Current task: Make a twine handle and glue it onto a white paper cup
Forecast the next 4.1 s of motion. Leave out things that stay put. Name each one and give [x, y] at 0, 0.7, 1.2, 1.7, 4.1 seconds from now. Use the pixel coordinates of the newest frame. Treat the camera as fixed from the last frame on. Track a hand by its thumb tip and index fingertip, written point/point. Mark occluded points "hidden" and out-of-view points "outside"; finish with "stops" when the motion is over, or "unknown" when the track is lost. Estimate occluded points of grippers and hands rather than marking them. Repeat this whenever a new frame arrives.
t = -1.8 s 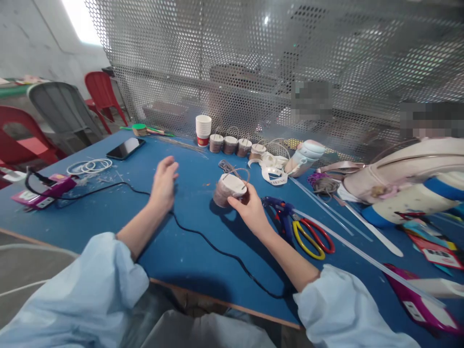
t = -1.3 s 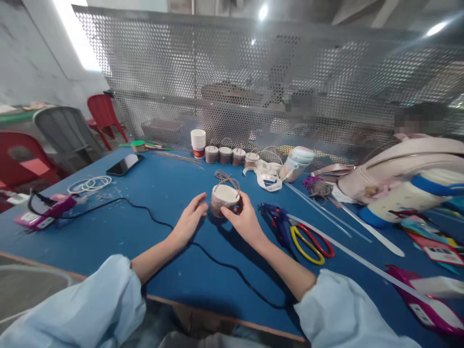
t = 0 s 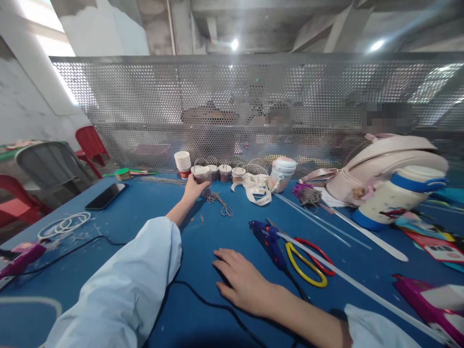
twine-wrapped paper cup with handle: [202, 176] [223, 180] stops
loose bundle of twine: [221, 204] [221, 204] [221, 204] [221, 204] [196, 213]
blue hot glue gun: [269, 241] [269, 241] [269, 241] [269, 241] [264, 232]
left hand: [210, 183]/[201, 174] [228, 187]/[220, 180] [230, 188]/[222, 188] [223, 196]/[219, 198] [188, 213]/[190, 206]
right hand: [218, 286]/[212, 267] [217, 290]/[212, 267] [217, 290]/[211, 268] [216, 287]/[212, 267] [264, 241]/[264, 242]

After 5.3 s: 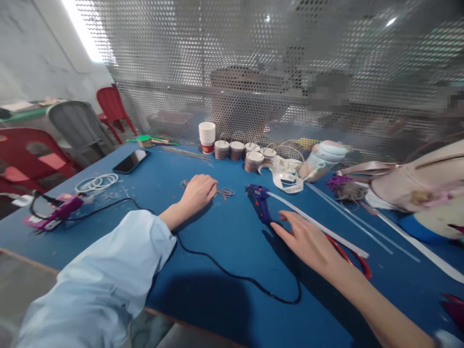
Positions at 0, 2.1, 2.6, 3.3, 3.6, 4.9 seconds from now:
black smartphone: [130, 161] hidden [143, 154] [202, 171] [202, 181] [191, 191]
right hand: [276, 227]/[273, 219] [279, 243]/[266, 242] [271, 245]/[263, 242] [190, 168]/[196, 170] [195, 179]/[199, 179] [187, 224]/[188, 195]

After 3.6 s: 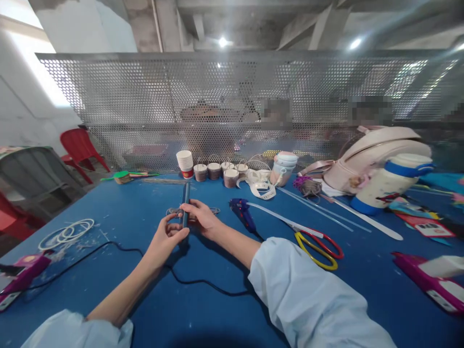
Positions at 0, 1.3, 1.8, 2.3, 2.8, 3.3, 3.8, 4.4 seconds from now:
black smartphone: [186, 206] [170, 217] [165, 217] [169, 216] [167, 217] [168, 217] [172, 219] [174, 221]
left hand: [189, 227]/[178, 215] [159, 217]/[166, 218] [157, 216]/[163, 217] [162, 214]/[170, 214] [160, 214]/[168, 214] [159, 213]/[170, 212] [162, 215]/[175, 212] [165, 215]/[177, 212]
right hand: [180, 204]/[183, 204] [178, 252]/[175, 222] [178, 213]/[176, 224] [185, 207]/[179, 217] [186, 220]/[176, 214] [187, 226]/[177, 216] [187, 232]/[179, 218] [190, 217]/[183, 214]

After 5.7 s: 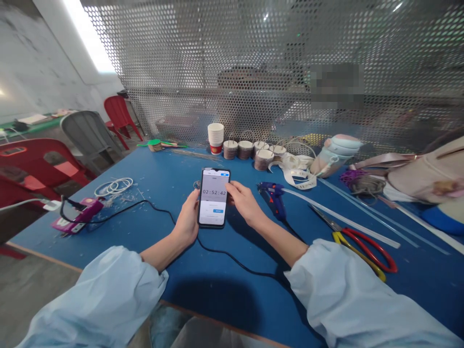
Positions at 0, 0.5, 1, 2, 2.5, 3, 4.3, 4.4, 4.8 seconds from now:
black smartphone: [214, 197] [208, 193] [208, 193] [206, 196] [205, 201] stops
left hand: [200, 189]/[209, 189] [193, 187]/[206, 185] stops
right hand: [225, 184]/[221, 191] [217, 206]/[208, 192] [216, 209]/[208, 193] [221, 203]/[215, 190] unknown

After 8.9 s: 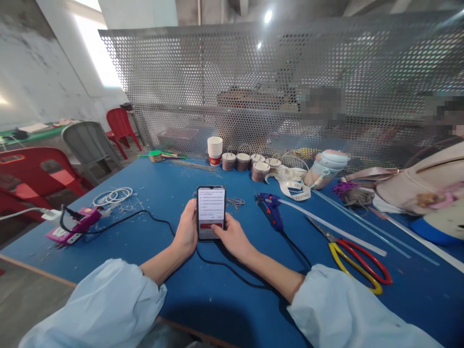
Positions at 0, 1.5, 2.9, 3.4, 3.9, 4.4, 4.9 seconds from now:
right hand: [212, 225]/[210, 215] [212, 225]/[210, 215] [217, 217]/[217, 212] [215, 219]/[215, 215] [219, 202]/[218, 204] [219, 210]/[219, 203] [222, 198]/[219, 206]

